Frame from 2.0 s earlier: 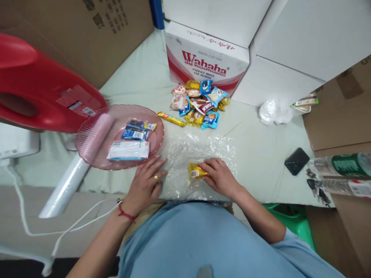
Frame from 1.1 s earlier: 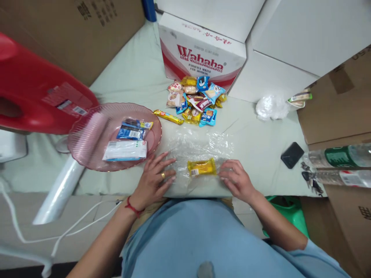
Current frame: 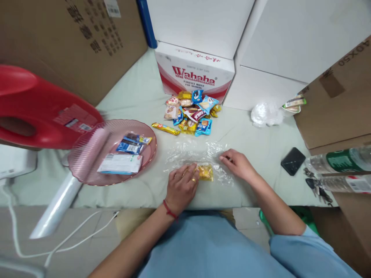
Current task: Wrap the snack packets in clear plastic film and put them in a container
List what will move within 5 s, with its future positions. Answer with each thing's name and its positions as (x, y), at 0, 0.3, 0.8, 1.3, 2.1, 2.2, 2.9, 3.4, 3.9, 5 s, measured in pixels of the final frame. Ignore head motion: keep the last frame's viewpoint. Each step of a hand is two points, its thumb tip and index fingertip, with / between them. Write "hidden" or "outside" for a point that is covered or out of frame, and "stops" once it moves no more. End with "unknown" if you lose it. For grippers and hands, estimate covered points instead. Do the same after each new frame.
yellow snack packet: (202, 172) (201, 173) (195, 169) (195, 170) (198, 169) (198, 169) (186, 166) (194, 163) (147, 160) (142, 154)
clear plastic film sheet: (201, 164) (199, 164) (188, 162) (196, 171) (206, 170) (205, 170) (186, 166) (194, 163) (146, 160) (142, 154)
left hand: (196, 177)/(200, 172) (195, 177)/(199, 172) (194, 174)/(197, 177) (173, 170)/(170, 163) (199, 185)/(202, 169) (197, 185)/(202, 169) (190, 188)/(198, 177) (165, 190)/(170, 185) (153, 159)/(151, 154) (164, 174)/(165, 171)
right hand: (219, 158)/(220, 163) (201, 147)/(207, 138) (195, 165)/(192, 167) (196, 180)/(185, 173) (223, 168)/(221, 160) (222, 170)/(224, 157) (186, 168)/(187, 166) (198, 162)/(194, 155) (185, 168)/(184, 163) (264, 126)/(262, 125)

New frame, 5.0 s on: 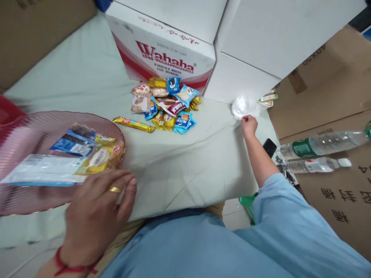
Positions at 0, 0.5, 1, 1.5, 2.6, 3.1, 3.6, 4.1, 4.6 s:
clear plastic film sheet: hidden hidden (239, 109) (200, 134) (182, 144) (179, 145) (175, 140) (176, 150) (178, 151)
left hand: (135, 183)/(137, 179) (144, 189)/(144, 191) (143, 190)/(144, 192) (143, 190)/(144, 194) (183, 154)/(181, 152) (172, 145)/(173, 148) (153, 140)/(151, 131) (156, 138)/(156, 140) (163, 145)/(161, 145)
right hand: (244, 120)/(242, 118) (243, 107)/(241, 106) (241, 101)/(238, 98) (203, 131)/(204, 126) (186, 141)/(192, 142) (182, 148)/(187, 145) (190, 145)/(194, 141) (192, 142)/(195, 142) (193, 144)/(193, 143)

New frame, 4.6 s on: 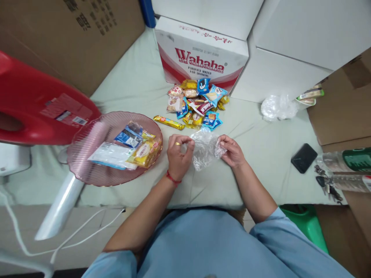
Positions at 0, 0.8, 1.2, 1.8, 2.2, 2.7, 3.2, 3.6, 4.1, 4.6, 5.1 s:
clear plastic film sheet: (205, 148) (202, 148) (204, 159) (202, 167) (198, 169) (213, 167) (208, 167) (217, 167) (224, 166) (220, 164) (213, 162)
left hand: (193, 141)/(191, 141) (193, 151)/(192, 156) (201, 157)/(197, 159) (191, 177)/(195, 178) (180, 168)/(187, 171) (218, 178)/(209, 167) (198, 166)/(195, 169) (186, 161)/(187, 165) (209, 184)/(203, 172) (222, 184)/(219, 175) (189, 162)/(188, 162)
right hand: (220, 143)/(219, 142) (219, 145)/(219, 143) (214, 162)/(214, 162) (199, 165)/(205, 143) (207, 155)/(208, 153) (219, 155)/(218, 154) (223, 152)/(224, 150) (238, 154)/(241, 152) (239, 151)/(241, 150) (229, 151)/(231, 150) (240, 158)/(241, 157)

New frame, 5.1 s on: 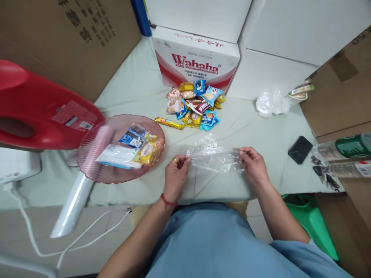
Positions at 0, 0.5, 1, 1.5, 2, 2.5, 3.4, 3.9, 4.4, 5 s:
clear plastic film sheet: (213, 157) (205, 163) (201, 160) (203, 154) (198, 158) (211, 151) (217, 155) (217, 153) (221, 156) (210, 163)
left hand: (191, 158)/(190, 159) (192, 160)/(188, 160) (192, 160)/(192, 166) (175, 160)/(173, 165) (174, 194)/(173, 187) (190, 155)/(193, 150) (194, 159)/(198, 149) (181, 165)/(186, 159) (206, 154)/(206, 146) (193, 154)/(193, 140)
right hand: (239, 151)/(240, 151) (207, 154)/(203, 154) (205, 155)/(203, 154) (225, 133)/(223, 139) (222, 138)/(223, 143) (228, 140)/(229, 145) (236, 174)/(234, 173) (194, 178)/(187, 167) (189, 184)/(182, 173) (213, 101)/(209, 93)

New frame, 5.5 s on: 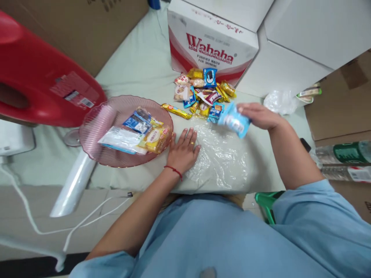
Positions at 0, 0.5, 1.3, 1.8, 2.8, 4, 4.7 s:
clear plastic film sheet: (216, 157) (216, 157) (216, 157) (214, 157) (216, 144) (215, 151) (210, 151)
light blue snack packet: (234, 120) (216, 143) (218, 148) (215, 154) (215, 151) (214, 152) (210, 151)
left hand: (199, 146)/(198, 132) (198, 146)/(195, 131) (190, 156)/(192, 140) (181, 179)/(194, 163) (187, 142)/(185, 144) (212, 157)/(218, 151) (195, 143)/(185, 136)
right hand: (237, 109)/(229, 114) (213, 151)/(210, 137) (214, 155)/(209, 139) (228, 180)/(227, 159) (223, 154)/(219, 146) (220, 132)/(218, 132) (216, 160)/(204, 155)

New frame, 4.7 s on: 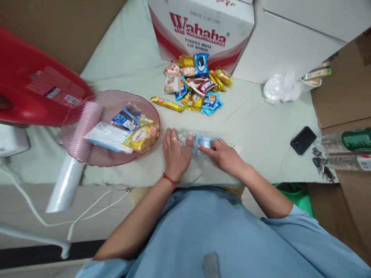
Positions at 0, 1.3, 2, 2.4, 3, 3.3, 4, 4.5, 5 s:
clear plastic film sheet: (204, 144) (205, 141) (201, 141) (196, 151) (198, 149) (168, 140) (131, 128) (95, 117) (95, 117)
light blue snack packet: (205, 144) (204, 141) (201, 141) (195, 151) (198, 149) (168, 140) (131, 128) (95, 117) (95, 117)
left hand: (187, 137)/(177, 130) (207, 158)/(213, 147) (182, 170)/(188, 169) (188, 154)/(189, 143) (199, 155)/(196, 142) (165, 136)/(162, 130) (125, 106)/(116, 99) (147, 118)/(140, 123) (179, 161)/(178, 164)
right hand: (211, 152)/(198, 148) (215, 138)/(216, 139) (203, 150)/(196, 138) (202, 149)/(197, 139) (202, 153)/(196, 148) (205, 147)/(198, 137) (207, 138)/(204, 137) (213, 135)/(212, 136) unknown

